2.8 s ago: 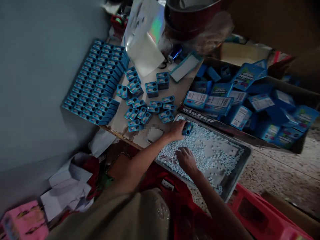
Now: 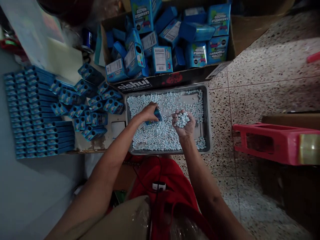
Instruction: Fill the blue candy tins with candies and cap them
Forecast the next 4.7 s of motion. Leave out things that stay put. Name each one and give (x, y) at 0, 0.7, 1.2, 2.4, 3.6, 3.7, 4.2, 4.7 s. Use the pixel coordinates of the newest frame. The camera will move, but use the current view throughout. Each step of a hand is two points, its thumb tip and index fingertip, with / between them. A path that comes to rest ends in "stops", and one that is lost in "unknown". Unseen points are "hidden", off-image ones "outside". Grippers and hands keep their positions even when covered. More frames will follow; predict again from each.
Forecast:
blue candy tin: (155, 115) (158, 119) (158, 119) (141, 123) (153, 121) (150, 120) (150, 124) (156, 126)
handful of pale blue candies: (182, 119) (172, 116) (171, 115) hidden hidden hidden hidden hidden
left hand: (156, 122)/(157, 112) (158, 123)/(161, 115) (157, 122)/(160, 117) (141, 127)/(141, 120) (151, 124)/(151, 118) (154, 125)/(151, 118) (151, 129)/(149, 122) (155, 130)/(156, 123)
right hand: (185, 112)/(183, 113) (178, 107)/(173, 110) (186, 105)/(173, 110) (162, 112)/(162, 116) (177, 125)/(176, 120) (172, 130)/(173, 126) (168, 125)/(169, 126) (167, 116)/(162, 120)

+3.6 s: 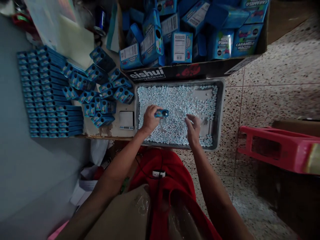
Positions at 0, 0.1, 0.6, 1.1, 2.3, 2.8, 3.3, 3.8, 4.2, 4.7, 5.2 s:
blue candy tin: (162, 113) (158, 112) (157, 116) (163, 118) (157, 114) (161, 114) (163, 113) (161, 119) (117, 161) (81, 133) hidden
left hand: (159, 116)/(160, 110) (161, 117)/(160, 110) (158, 121)/(157, 114) (162, 123)/(164, 116) (158, 119)/(157, 111) (160, 119)/(161, 112) (163, 118)/(163, 111) (160, 124)/(158, 117) (118, 161)/(109, 161) (87, 134)/(78, 135) (79, 132)/(77, 125)
right hand: (186, 120)/(184, 114) (179, 124)/(181, 121) (174, 118)/(175, 120) (178, 109)/(172, 113) (179, 122)/(181, 122) (178, 104)/(176, 108) (174, 105)/(170, 110) (190, 128)/(192, 130) (184, 146)/(183, 137) (161, 145)/(161, 139) (121, 127)/(127, 123)

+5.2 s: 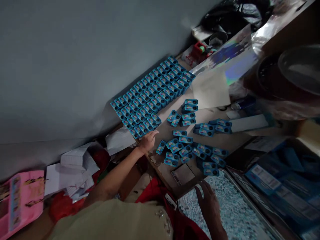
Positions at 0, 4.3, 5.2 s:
handful of blue caps: hidden (208, 86) (152, 103)
left hand: (155, 140)/(159, 135) (214, 78)/(218, 78) (153, 97)/(154, 97)
right hand: (197, 187)/(196, 181) (217, 82)/(218, 79) (165, 119)/(164, 117)

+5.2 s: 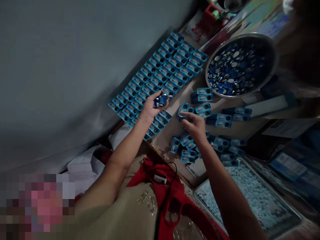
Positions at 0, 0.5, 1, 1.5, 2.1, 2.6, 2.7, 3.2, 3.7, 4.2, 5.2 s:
handful of blue caps: (161, 101) (150, 111) (149, 112) (148, 122) (150, 124) (155, 127) (154, 126) (145, 121) (148, 125) (141, 127) (147, 129)
left hand: (161, 92)/(163, 93) (151, 102)/(151, 104) (151, 105)/(151, 104) (149, 115)/(151, 115) (152, 118)/(153, 116) (157, 119)/(158, 119) (155, 119)/(157, 119) (146, 114)/(147, 114) (149, 117)/(150, 117) (142, 118)/(143, 120) (148, 121)/(148, 121)
right hand: (182, 119)/(178, 116) (172, 117)/(171, 115) (157, 112)/(156, 108) (167, 122)/(168, 122) (158, 113)/(159, 118) (161, 122)/(164, 122) (164, 122)/(165, 119) (164, 125)/(165, 122) (155, 126)/(153, 126) (160, 131)/(161, 131) (153, 125)/(153, 124)

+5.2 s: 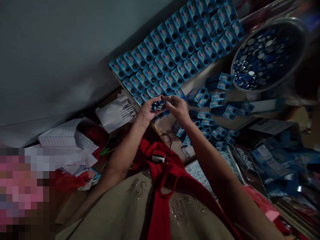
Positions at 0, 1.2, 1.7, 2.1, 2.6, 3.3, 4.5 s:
handful of blue caps: (158, 106) (131, 105) (134, 108) (141, 106) (148, 111) (136, 109) (126, 108)
left hand: (161, 97)/(162, 97) (127, 95)/(131, 95) (129, 97)/(136, 96) (137, 95)/(143, 92) (145, 101)/(151, 96) (131, 97)/(137, 94) (118, 96)/(125, 91)
right hand: (166, 103)/(164, 102) (165, 110)/(162, 106) (163, 114)/(159, 113) (162, 111)/(163, 106) (148, 106)/(150, 108) (155, 115)/(156, 110) (146, 103)/(146, 101)

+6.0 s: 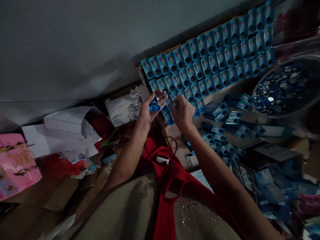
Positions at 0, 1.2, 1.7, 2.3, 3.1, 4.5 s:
handful of blue caps: (154, 105) (167, 98) (170, 96) (174, 98) (179, 94) (185, 93)
left hand: (153, 94)/(158, 90) (160, 87)/(169, 88) (163, 85)/(171, 84) (174, 97)/(177, 86) (181, 92)/(179, 89) (184, 90)/(187, 86)
right hand: (169, 104)/(169, 103) (160, 106)/(159, 104) (187, 101)/(184, 101) (183, 103)/(179, 100) (192, 97)/(190, 97) (196, 90)/(196, 86)

